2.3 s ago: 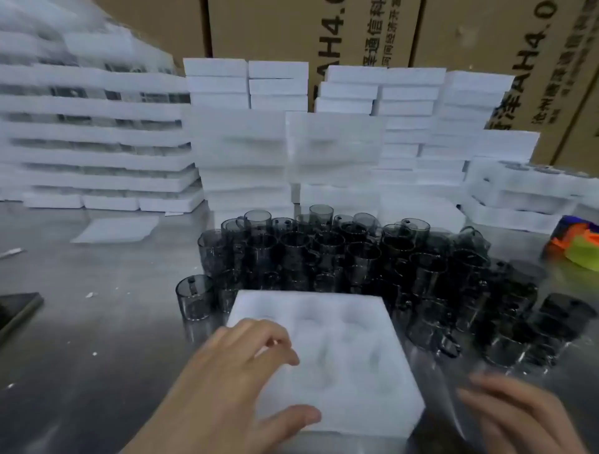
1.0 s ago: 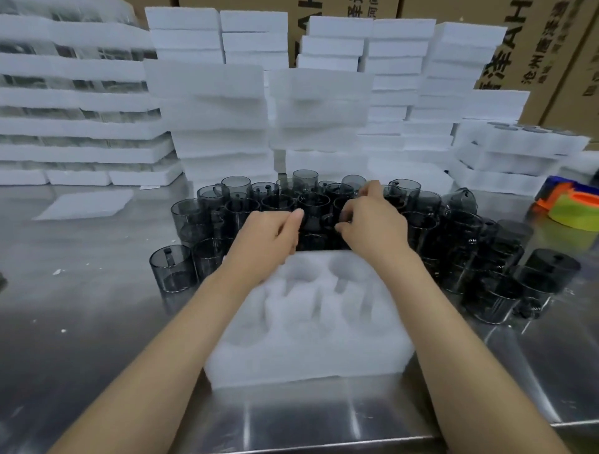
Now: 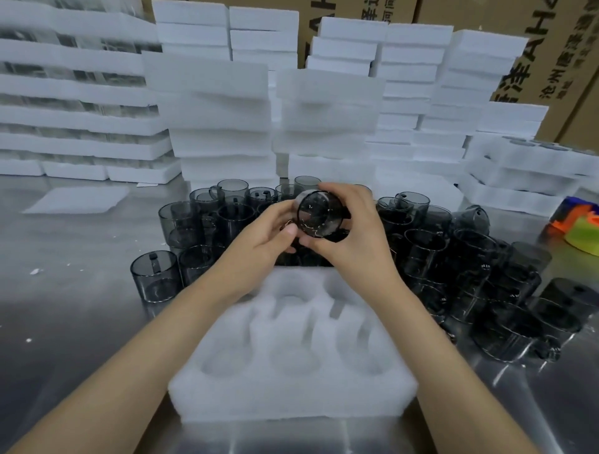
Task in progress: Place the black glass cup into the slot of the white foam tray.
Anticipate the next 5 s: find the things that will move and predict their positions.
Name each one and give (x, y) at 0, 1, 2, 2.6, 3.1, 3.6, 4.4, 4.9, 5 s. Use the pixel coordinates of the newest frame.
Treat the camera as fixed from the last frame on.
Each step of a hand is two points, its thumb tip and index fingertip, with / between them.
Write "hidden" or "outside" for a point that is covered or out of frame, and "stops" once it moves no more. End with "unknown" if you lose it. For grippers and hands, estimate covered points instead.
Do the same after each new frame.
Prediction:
black glass cup: (318, 213) (319, 225) (308, 210) (309, 212) (296, 194) (335, 209) (349, 285) (343, 292) (343, 293)
black glass cup: (234, 221) hidden hidden hidden hidden hidden hidden (215, 224) (216, 223)
left hand: (297, 225)/(306, 200) (306, 250)/(313, 217) (290, 227)/(293, 204) (292, 240)/(292, 199) (278, 216)/(281, 192) (290, 219)/(295, 204) (249, 203)/(265, 205) (253, 227)/(238, 205) (247, 230)/(233, 212)
right hand: (302, 238)/(318, 188) (332, 220)/(320, 206) (350, 198)/(337, 195) (347, 208)/(332, 195) (322, 224)/(309, 191) (320, 226)/(330, 176) (335, 285)/(322, 260) (325, 307)/(322, 279) (331, 309)/(324, 278)

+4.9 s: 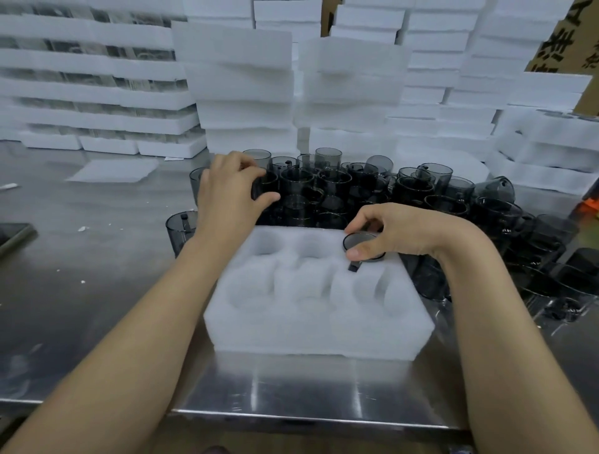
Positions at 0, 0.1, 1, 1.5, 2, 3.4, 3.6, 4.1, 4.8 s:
black glass cup: (241, 184) (242, 185) (325, 177) (313, 176) (322, 196) (308, 244) (311, 247) (317, 243) (317, 243)
black glass cup: (197, 184) (197, 184) (197, 184) (197, 184) (197, 184) hidden (210, 190) (283, 171) (282, 184)
left hand: (276, 190)/(263, 169) (271, 194)/(258, 177) (300, 195)/(318, 140) (288, 167)/(293, 149) (307, 192)/(312, 168) (252, 182)/(226, 164) (242, 194)/(187, 156) (289, 207)/(269, 121) (295, 200)/(283, 149)
right hand: (344, 262)/(342, 240) (350, 262)/(343, 239) (317, 211)/(325, 164) (332, 187)/(337, 161) (321, 198)/(323, 170) (302, 251)/(328, 265) (301, 234)/(329, 262) (320, 208)/(313, 186) (325, 213)/(314, 169)

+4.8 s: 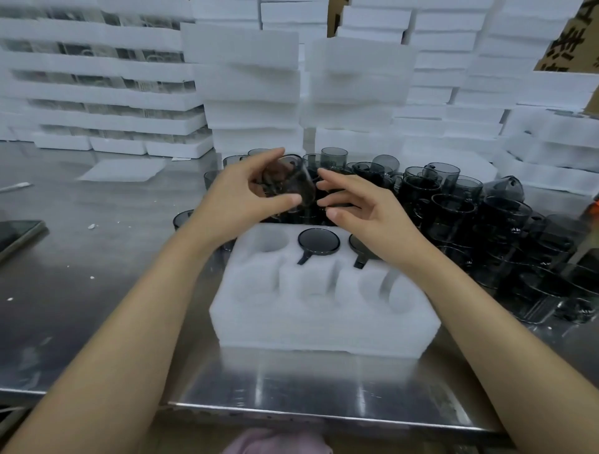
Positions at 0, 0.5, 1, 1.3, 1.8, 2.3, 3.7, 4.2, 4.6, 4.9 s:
black glass cup: (288, 182) (262, 230) (273, 237) (274, 233) (294, 223) stops
black glass cup: (450, 216) (450, 216) (450, 216) (450, 216) (443, 202) (360, 191) (321, 179) (332, 169) (338, 200) (381, 244)
left hand: (301, 198)/(290, 147) (273, 247)/(282, 210) (291, 246)/(282, 234) (294, 237)/(284, 232) (298, 231)/(308, 225) (329, 276)/(318, 264) (322, 210)/(316, 166) (316, 184)/(304, 147) (325, 176)/(343, 218) (357, 256)/(362, 244)
right hand: (331, 211)/(320, 167) (328, 212)/(313, 190) (323, 218)/(308, 215) (381, 187)/(365, 178) (425, 196)/(424, 177) (347, 186)/(343, 182) (345, 184)/(338, 161) (344, 194)/(343, 149) (342, 198)/(346, 194) (387, 255)/(386, 234)

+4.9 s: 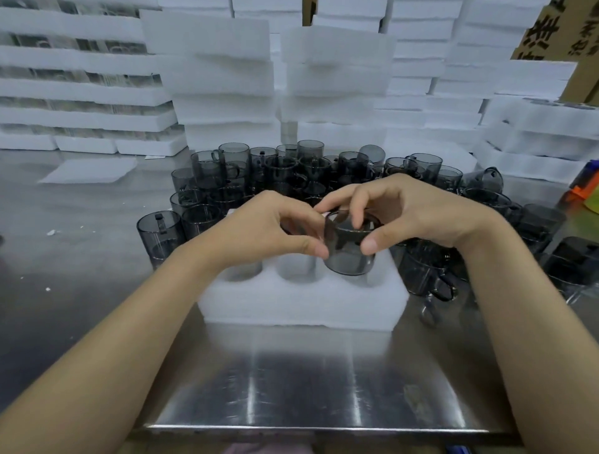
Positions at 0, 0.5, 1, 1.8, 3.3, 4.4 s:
black glass cup: (350, 243) (363, 257) (363, 259) (366, 262) (360, 268) (360, 268)
black glass cup: (422, 270) (422, 270) (422, 270) (422, 270) (412, 257) (302, 246)
left hand: (329, 255)/(335, 242) (329, 239)/(331, 232) (324, 233)/(329, 231) (359, 270)/(357, 266) (342, 232)/(356, 207) (312, 255)/(331, 219)
right hand: (358, 253)/(355, 232) (377, 285)/(361, 268) (369, 262)/(337, 232) (371, 237)/(359, 238) (398, 245)/(392, 231) (308, 210)/(310, 213)

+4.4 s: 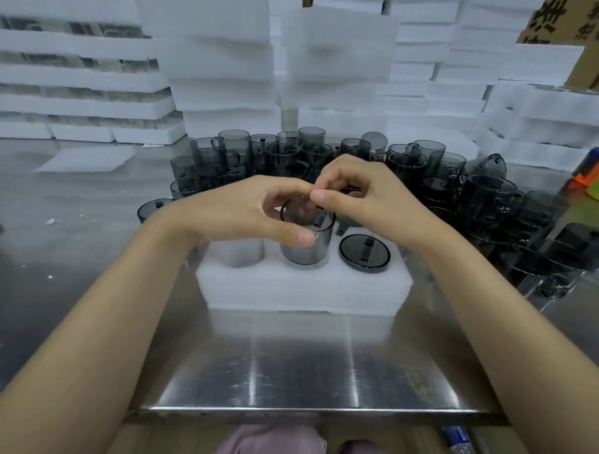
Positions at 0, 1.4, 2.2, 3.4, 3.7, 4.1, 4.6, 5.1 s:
black glass cup: (307, 230) (304, 250) stops
black glass cup: hidden hidden (396, 198) (279, 187) (259, 191) (240, 217) (238, 239) (242, 243)
left hand: (316, 240)/(335, 205) (319, 260)/(327, 238) (315, 264)/(326, 238) (307, 210)/(305, 153) (267, 214)/(293, 165) (270, 212)/(244, 196) (269, 209)/(213, 212) (281, 186)/(236, 212)
right hand: (311, 196)/(314, 199) (347, 178)/(348, 184) (380, 184)/(379, 180) (322, 197)/(302, 179) (320, 198)/(296, 183) (320, 200)/(300, 195) (321, 205)/(302, 207) (317, 208)/(300, 210)

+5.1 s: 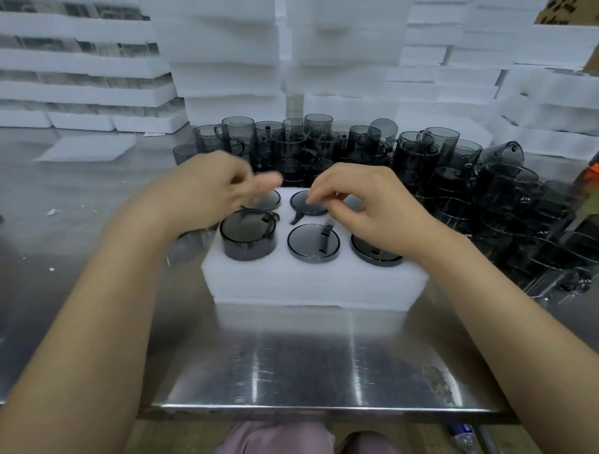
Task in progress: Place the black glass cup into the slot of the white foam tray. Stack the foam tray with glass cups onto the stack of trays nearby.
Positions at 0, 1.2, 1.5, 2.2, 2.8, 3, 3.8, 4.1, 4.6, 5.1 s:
white foam tray: (314, 250) (314, 250) (314, 250) (338, 151) (362, 126) (383, 98) (304, 120) (315, 127) (320, 117) (217, 49)
black glass cup: (249, 234) (252, 246) (300, 121) stops
white foam tray: (443, 127) (443, 127) (443, 127) (443, 127) (443, 127) (443, 127) (443, 127) (436, 120) (475, 16) (334, 314)
left hand: (291, 174)/(242, 202) (301, 159)/(305, 186) (237, 124)/(272, 151) (276, 138)/(289, 137) (273, 146)/(319, 136) (283, 135)/(325, 128) (267, 145)/(269, 138) (280, 149)/(280, 130) (282, 144)/(281, 132) (159, 88)/(171, 89)
right hand: (328, 197)/(309, 200) (305, 213)/(295, 192) (311, 229)/(302, 210) (387, 119)/(379, 100) (463, 97)/(447, 101) (486, 82)/(471, 76) (468, 104)/(454, 112) (458, 130)/(435, 143) (493, 22)/(470, 31) (371, 413)/(346, 409)

